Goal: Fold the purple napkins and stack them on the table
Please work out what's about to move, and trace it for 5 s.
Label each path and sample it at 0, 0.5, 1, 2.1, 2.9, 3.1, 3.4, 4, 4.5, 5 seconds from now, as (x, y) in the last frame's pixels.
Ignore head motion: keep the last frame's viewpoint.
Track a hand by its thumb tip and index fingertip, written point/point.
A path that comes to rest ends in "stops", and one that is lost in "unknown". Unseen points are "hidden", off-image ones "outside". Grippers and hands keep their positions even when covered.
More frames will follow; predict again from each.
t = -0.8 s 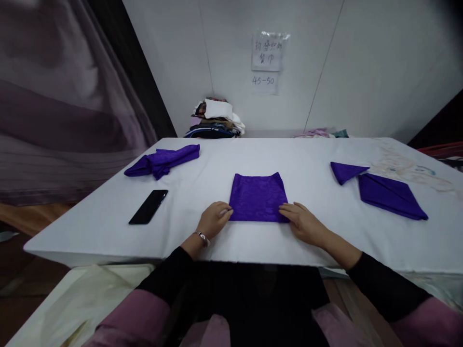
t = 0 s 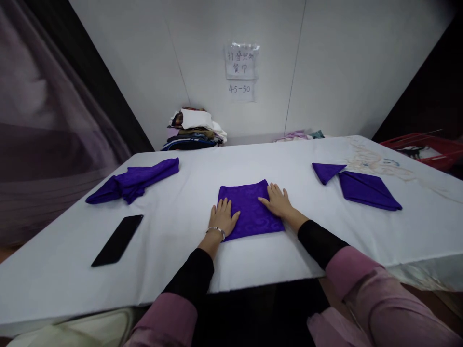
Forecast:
purple napkin: (250, 209) (249, 212) (248, 215) (248, 217) (244, 213) (244, 214) (244, 217) (243, 217) (244, 215) (251, 212)
right hand: (258, 197)/(266, 186) (252, 195)/(259, 185) (254, 193)/(259, 183) (260, 191)/(265, 181) (259, 189)/(253, 181) (254, 191)/(248, 186) (262, 188)/(267, 183) (263, 189)/(258, 188) (259, 189)/(255, 177) (253, 193)/(246, 182)

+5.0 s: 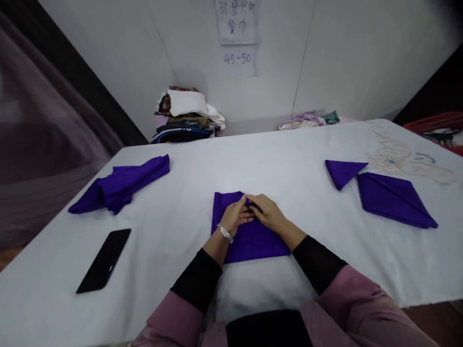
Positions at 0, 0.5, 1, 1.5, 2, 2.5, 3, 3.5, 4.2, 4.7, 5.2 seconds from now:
left hand: (248, 196)/(251, 204) (246, 202)/(245, 205) (247, 201)/(247, 205) (245, 200)/(248, 203) (252, 203)/(249, 205) (256, 204)/(253, 208) (253, 200)/(252, 207) (252, 197)/(253, 201) (252, 195)/(256, 198) (255, 195)/(260, 200) (222, 196)/(217, 189)
right hand: (253, 207)/(244, 196) (255, 212)/(253, 206) (257, 209)/(255, 195) (253, 215)/(249, 203) (255, 210)/(251, 201) (257, 203)/(252, 204) (261, 199)/(257, 199) (260, 204)/(251, 200) (257, 205)/(250, 196) (261, 202)/(252, 196) (265, 197)/(258, 193)

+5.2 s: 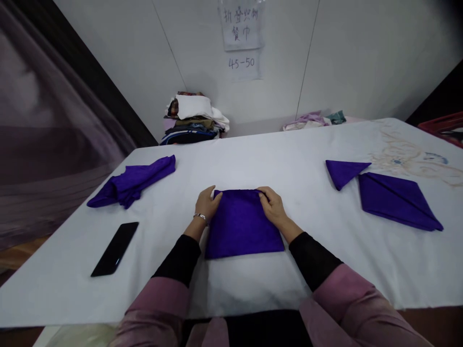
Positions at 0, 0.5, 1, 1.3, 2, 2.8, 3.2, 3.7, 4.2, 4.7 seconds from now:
purple napkin: (242, 224) (240, 227) (238, 168) (228, 14) (258, 249) (260, 205) (260, 204) (261, 205) (257, 201) (259, 199)
left hand: (221, 193)/(217, 187) (215, 203)/(215, 201) (205, 122)/(201, 123) outside (227, 286)/(230, 289) (238, 182)/(238, 182) (236, 181)/(234, 179) (235, 179)/(232, 178) (234, 178)/(230, 177) (252, 232)/(246, 212)
right hand: (261, 195)/(255, 191) (263, 216)/(253, 210) (279, 105)/(285, 112) unknown

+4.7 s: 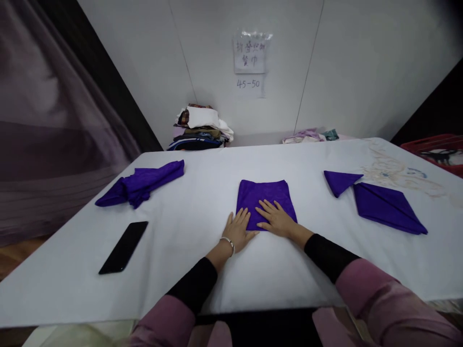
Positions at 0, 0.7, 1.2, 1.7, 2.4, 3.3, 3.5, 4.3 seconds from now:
purple napkin: (265, 202) (265, 204) (266, 202) (262, 203) (263, 206) (264, 202) (264, 203) (259, 216)
left hand: (260, 232)/(253, 214) (255, 228)/(249, 211) (263, 201)/(258, 190) (256, 194)/(246, 185) unknown
right hand: (258, 225)/(255, 208) (288, 232)/(286, 213) (264, 234)/(264, 212) (261, 218)/(261, 200) (264, 195)/(268, 182) (283, 214)/(285, 197) (273, 232)/(271, 212) (248, 252)/(242, 248)

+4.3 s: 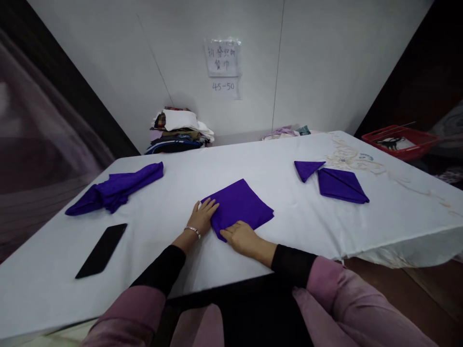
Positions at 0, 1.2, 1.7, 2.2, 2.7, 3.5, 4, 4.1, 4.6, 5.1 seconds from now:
purple napkin: (237, 206) (228, 221) (231, 221) (227, 215) stops
left hand: (207, 216)/(219, 205) (225, 248)/(234, 235) (224, 247)/(233, 241) (215, 227)/(207, 215) (207, 224)/(203, 214) (210, 214)/(205, 206) (216, 202)/(214, 200) (215, 202)/(214, 199) (216, 203)/(213, 198) (211, 213)/(207, 209)
right hand: (227, 238)/(222, 236) (256, 243)/(249, 240) (256, 239)/(245, 239) (232, 204)/(232, 207) (229, 200)/(227, 196) (226, 202)/(226, 194) (226, 198)/(224, 196) (226, 198)/(223, 195) (222, 207)/(218, 199) unknown

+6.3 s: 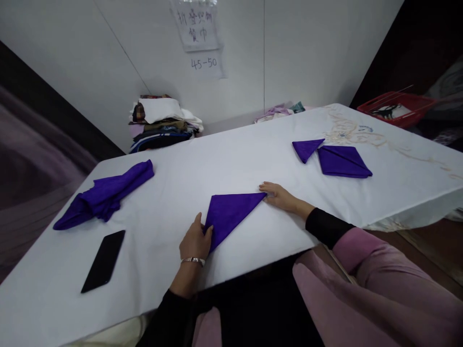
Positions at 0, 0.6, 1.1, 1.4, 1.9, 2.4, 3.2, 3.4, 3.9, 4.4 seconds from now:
purple napkin: (227, 213) (228, 213) (228, 213) (228, 213) (228, 213) (227, 212) (239, 224) (241, 221) (241, 217) (242, 217)
left hand: (210, 225)/(201, 213) (210, 226)/(207, 218) (209, 227)/(208, 219) (209, 227)/(207, 219) (209, 228)/(208, 220) (208, 228)/(204, 216) (225, 237)/(231, 234) (225, 234)/(226, 224) (224, 223)/(223, 214) (222, 219)/(220, 211)
right hand: (265, 199)/(259, 190) (265, 199)/(260, 195) (264, 198)/(263, 199) (262, 195)/(264, 198) (244, 222)/(238, 203) (229, 248)/(220, 225) (247, 251)/(234, 244) (247, 222)/(244, 224) (249, 202)/(254, 205) (255, 199)/(256, 204)

